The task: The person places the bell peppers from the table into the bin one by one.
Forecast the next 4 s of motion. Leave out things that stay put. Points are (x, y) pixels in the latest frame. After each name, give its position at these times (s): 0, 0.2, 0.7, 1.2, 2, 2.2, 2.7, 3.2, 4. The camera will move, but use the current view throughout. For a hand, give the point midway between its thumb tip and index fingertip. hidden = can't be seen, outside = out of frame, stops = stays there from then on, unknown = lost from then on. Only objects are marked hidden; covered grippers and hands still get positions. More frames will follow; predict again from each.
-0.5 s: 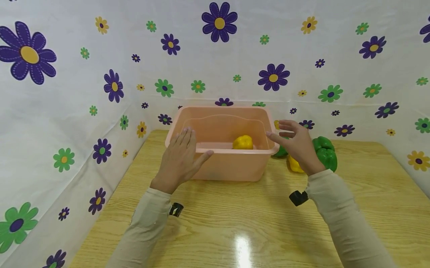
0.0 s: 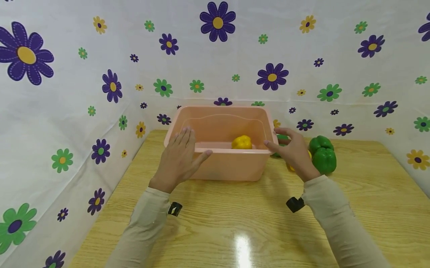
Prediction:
right hand: (259, 135) (260, 136) (265, 133) (285, 132) (288, 140) (288, 142) (288, 148) (288, 150) (289, 152)

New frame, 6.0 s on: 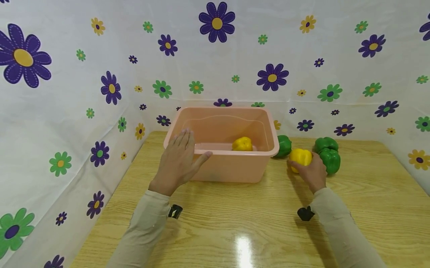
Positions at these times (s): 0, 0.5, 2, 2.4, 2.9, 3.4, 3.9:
yellow bell pepper: (300, 159) (303, 157) (305, 138) (302, 133) (298, 128) (293, 125) (289, 123)
right hand: (290, 155) (293, 153) (292, 134) (292, 129) (288, 124) (281, 121) (279, 119)

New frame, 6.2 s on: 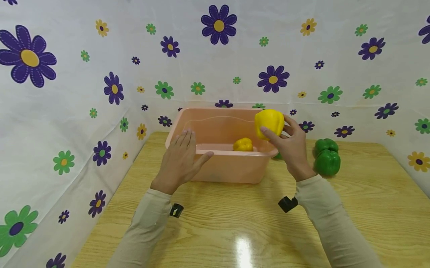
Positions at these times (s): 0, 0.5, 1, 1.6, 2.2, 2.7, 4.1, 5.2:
yellow bell pepper: (269, 124) (267, 124) (258, 126) (242, 150) stops
green bell pepper: (279, 156) (279, 156) (279, 156) (279, 156) (279, 156) (279, 156) (279, 156) (282, 141)
right hand: (262, 122) (260, 122) (260, 121) (265, 119) (272, 117) (278, 117) (277, 135) (274, 144)

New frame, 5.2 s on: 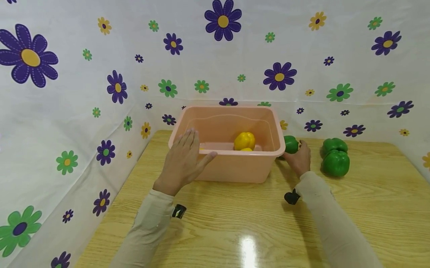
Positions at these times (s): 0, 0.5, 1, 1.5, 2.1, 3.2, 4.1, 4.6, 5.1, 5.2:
green bell pepper: (289, 145) (289, 145) (289, 145) (289, 145) (291, 145) (300, 139) (302, 125) (298, 118) (292, 115) (292, 115)
right hand: (280, 144) (278, 143) (277, 143) (277, 143) (280, 143) (290, 135) (292, 122) (289, 115) (282, 112) (282, 112)

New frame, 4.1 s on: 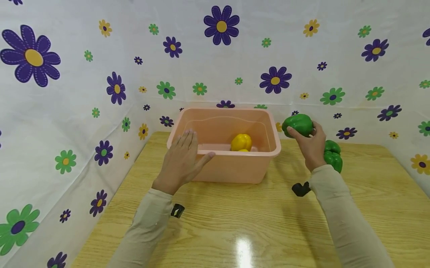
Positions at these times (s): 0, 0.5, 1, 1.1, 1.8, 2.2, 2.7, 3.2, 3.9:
green bell pepper: (297, 126) (294, 118) (288, 115) (287, 115) (280, 116) (277, 116) (274, 116) (271, 116) (253, 128)
right hand: (288, 124) (284, 117) (278, 114) (277, 114) (272, 115) (269, 116) (266, 116) stops

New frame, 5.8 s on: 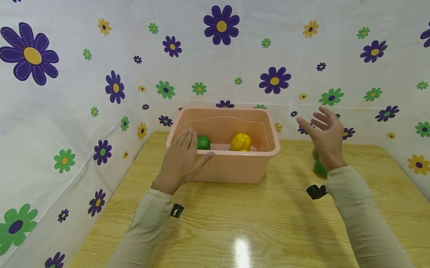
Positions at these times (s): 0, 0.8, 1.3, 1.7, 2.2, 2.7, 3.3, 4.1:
right hand: (297, 113) (318, 121) (325, 129) (326, 137) (326, 147) (322, 153) (319, 156) unknown

